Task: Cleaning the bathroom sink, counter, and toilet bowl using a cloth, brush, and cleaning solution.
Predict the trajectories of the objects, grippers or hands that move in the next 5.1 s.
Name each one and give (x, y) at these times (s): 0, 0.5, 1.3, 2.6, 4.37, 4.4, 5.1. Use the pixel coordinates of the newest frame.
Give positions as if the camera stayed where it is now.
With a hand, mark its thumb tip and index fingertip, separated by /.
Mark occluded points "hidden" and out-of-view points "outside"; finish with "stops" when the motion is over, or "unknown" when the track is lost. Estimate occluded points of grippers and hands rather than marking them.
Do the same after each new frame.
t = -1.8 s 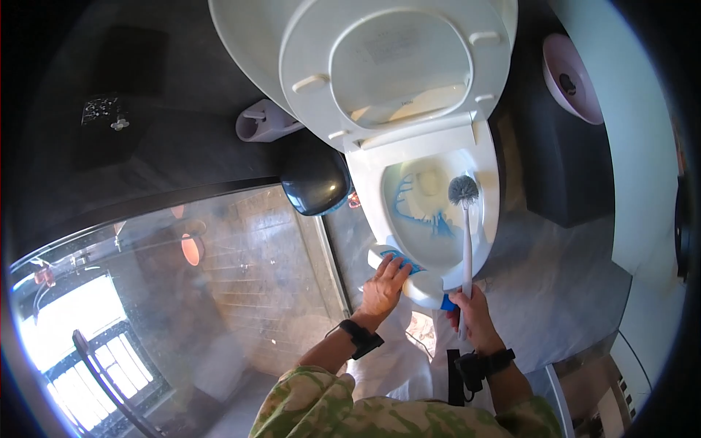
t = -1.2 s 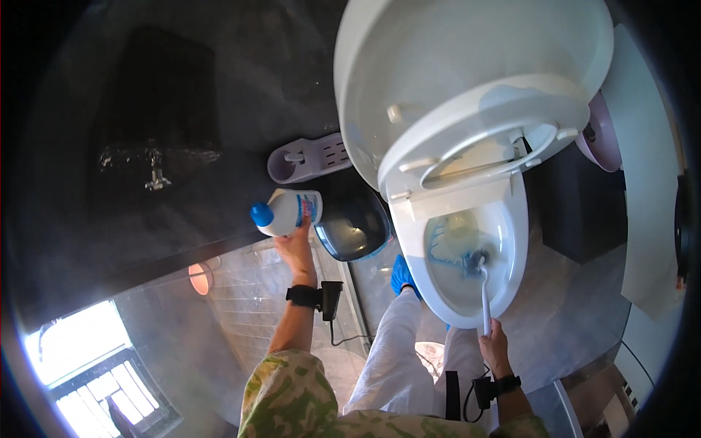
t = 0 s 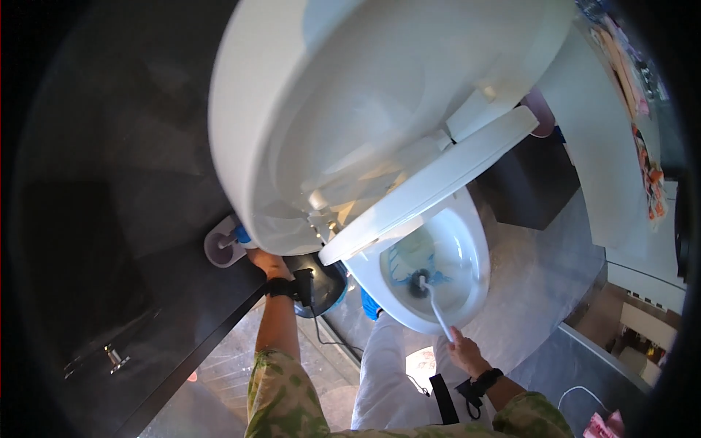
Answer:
white toilet brush: (435, 307) (458, 312) (403, 295) (459, 327) (462, 299) (461, 305) (474, 308)
white cleaner bottle with blue cap: (248, 238) hidden hidden (273, 237) stops
crumpled white tissue: hidden hidden hidden (268, 275) outside outside (449, 412)
left hand: (267, 231)/(257, 226) (261, 227)/(255, 222) (217, 231)/(203, 231) (264, 271)/(250, 256) outside outside (446, 414)/(440, 412)
right hand: (449, 345)/(453, 327) (480, 346)/(482, 328) (418, 332)/(423, 315) (478, 357)/(478, 339) (492, 314)/(484, 300) (491, 325)/(483, 310) (509, 319)/(497, 306)

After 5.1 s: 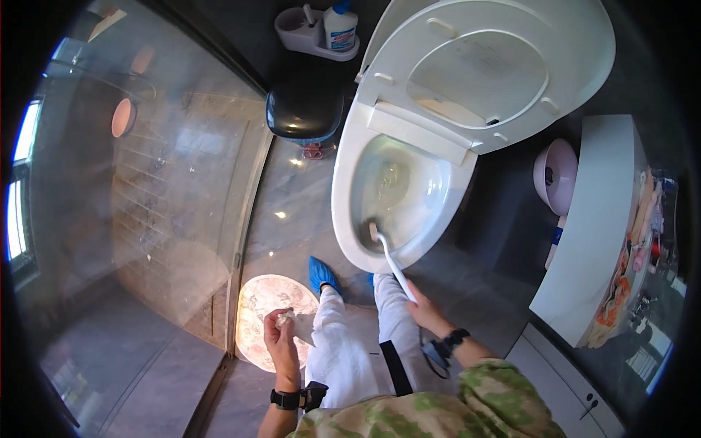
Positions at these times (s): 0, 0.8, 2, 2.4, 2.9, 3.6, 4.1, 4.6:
white toilet brush: (392, 263) (397, 264) (389, 241) (439, 212) (439, 190) (393, 226) (398, 245) (389, 234)
crumpled white tissue: (294, 322) (318, 307) hidden hidden hidden hidden hidden hidden
left hand: (289, 320)/(286, 313) (317, 303)/(313, 297) (393, 268)/(401, 280) (456, 240)/(456, 257) (449, 220)/(454, 230) (410, 261)/(406, 262) (417, 273)/(413, 286) (396, 259)/(401, 272)
right hand: (410, 302)/(410, 281) (420, 297)/(417, 276) (397, 273)/(398, 266) (448, 251)/(452, 242) (446, 234)/(451, 218) (404, 258)/(404, 258) (409, 281)/(411, 275) (394, 272)/(396, 265)

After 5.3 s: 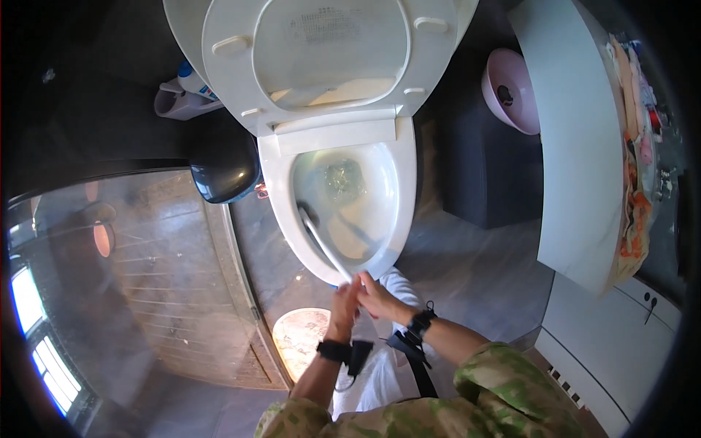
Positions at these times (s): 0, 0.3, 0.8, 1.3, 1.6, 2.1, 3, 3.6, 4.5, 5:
white toilet brush: (329, 252) (349, 269) (346, 276) (315, 219) (337, 205) (323, 248) (395, 211) (337, 212) hidden hidden
crumpled white tissue: hidden hidden (305, 309) (293, 316) (288, 323) (286, 326) (282, 318) (246, 260) (181, 84) (252, 104)
left hand: (361, 279)/(362, 293) (378, 290)/(382, 302) (307, 308)/(298, 296) (294, 311)/(289, 302) (287, 317)/(282, 309) (286, 321)/(281, 314) (280, 311)/(275, 304) (235, 246)/(239, 242) (199, 66)/(206, 64) (252, 111)/(261, 109)
right hand: (356, 292)/(357, 283) (380, 304)/(379, 292) (366, 312)/(367, 301) (329, 249)/(334, 239) (363, 238)/(366, 222) (340, 281)/(341, 271) (419, 243)/(425, 230) (354, 244)/(350, 244) (370, 209)/(364, 218) (365, 237)/(363, 244)

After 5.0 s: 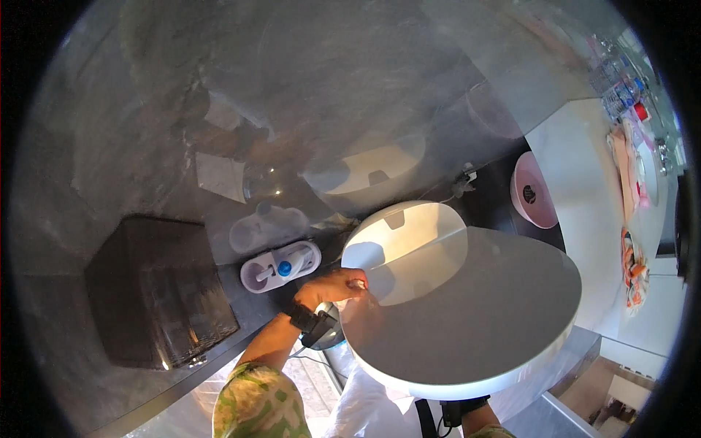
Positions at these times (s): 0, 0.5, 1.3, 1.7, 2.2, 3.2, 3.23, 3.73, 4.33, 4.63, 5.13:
white toilet brush: hidden hidden (465, 365) (439, 355) (428, 340) (471, 348) (472, 342) (478, 327) (468, 352) (443, 378) (443, 384)
crumpled white tissue: (357, 286) (325, 307) (373, 316) hidden hidden outside outside outside (385, 437) (420, 398) (471, 319)
left hand: (362, 295)/(365, 288) (331, 296)/(332, 292) (369, 323)/(365, 312) (353, 283)/(354, 277) (358, 310)/(353, 303) outside/(380, 431) outside/(379, 432) outside/(381, 432) (386, 433)/(381, 428) (415, 409)/(410, 405) (471, 325)/(474, 323)
right hand: (452, 348)/(451, 352) (443, 353)/(443, 357) (483, 383)/(481, 375) (456, 379)/(459, 371) (441, 366)/(444, 362) (493, 360)/(491, 349) (498, 353)/(494, 342) (502, 348)/(497, 335) (486, 372)/(484, 359) (459, 405)/(459, 392) (465, 409)/(463, 396)

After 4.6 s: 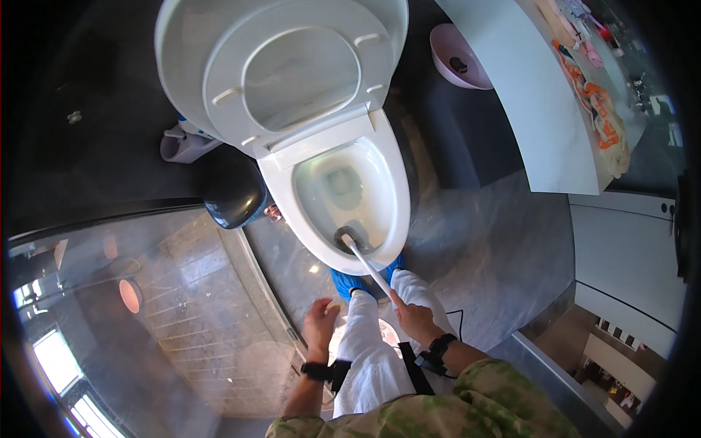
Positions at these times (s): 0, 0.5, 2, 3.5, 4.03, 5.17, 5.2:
white toilet brush: (371, 270) (374, 280) (334, 229) (374, 168) (392, 258) (378, 231) (380, 228)
crumpled white tissue: (342, 292) (402, 197) (325, 257) (326, 357) (318, 356) (252, 298) (252, 294)
left hand: (336, 307)/(329, 301) (402, 206)/(407, 203) (327, 266)/(327, 264) (326, 360)/(323, 357) (316, 357)/(314, 353) (252, 302)/(251, 296) (250, 297)/(250, 291)
right hand: (396, 312)/(393, 291) (405, 319)/(399, 298) (359, 263)/(355, 241) (390, 193)/(391, 181) (421, 266)/(413, 254) (401, 251)/(401, 242) (403, 251)/(403, 241)

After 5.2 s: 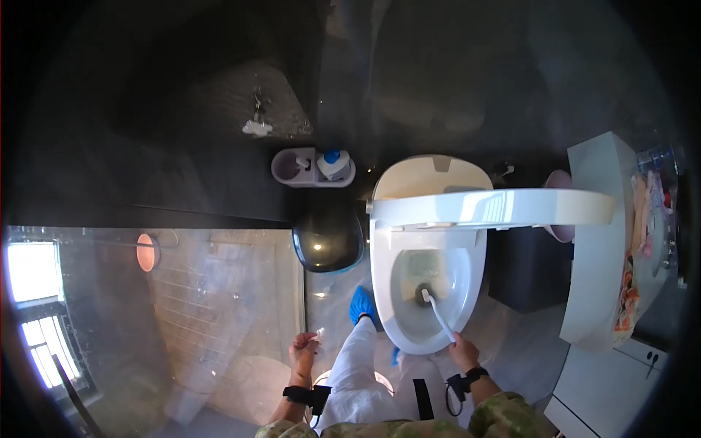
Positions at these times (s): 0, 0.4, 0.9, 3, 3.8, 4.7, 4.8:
white toilet brush: (440, 319) (430, 310) hidden hidden (424, 329) (418, 299) (420, 302)
crumpled white tissue: (317, 338) (340, 293) (367, 239) (349, 232) (312, 365) (318, 376) (320, 375)
left hand: (315, 340)/(315, 335) (326, 286)/(331, 285) (368, 225)/(372, 218) (353, 230)/(346, 211) (312, 358)/(306, 350) (319, 368)/(317, 360) (320, 368)/(317, 360)
right hand: (452, 344)/(454, 335) (438, 333)/(441, 326) (434, 353)/(435, 349) (428, 342)/(431, 337) (431, 361)/(435, 349) (423, 330)/(426, 314) (426, 330)/(430, 315)

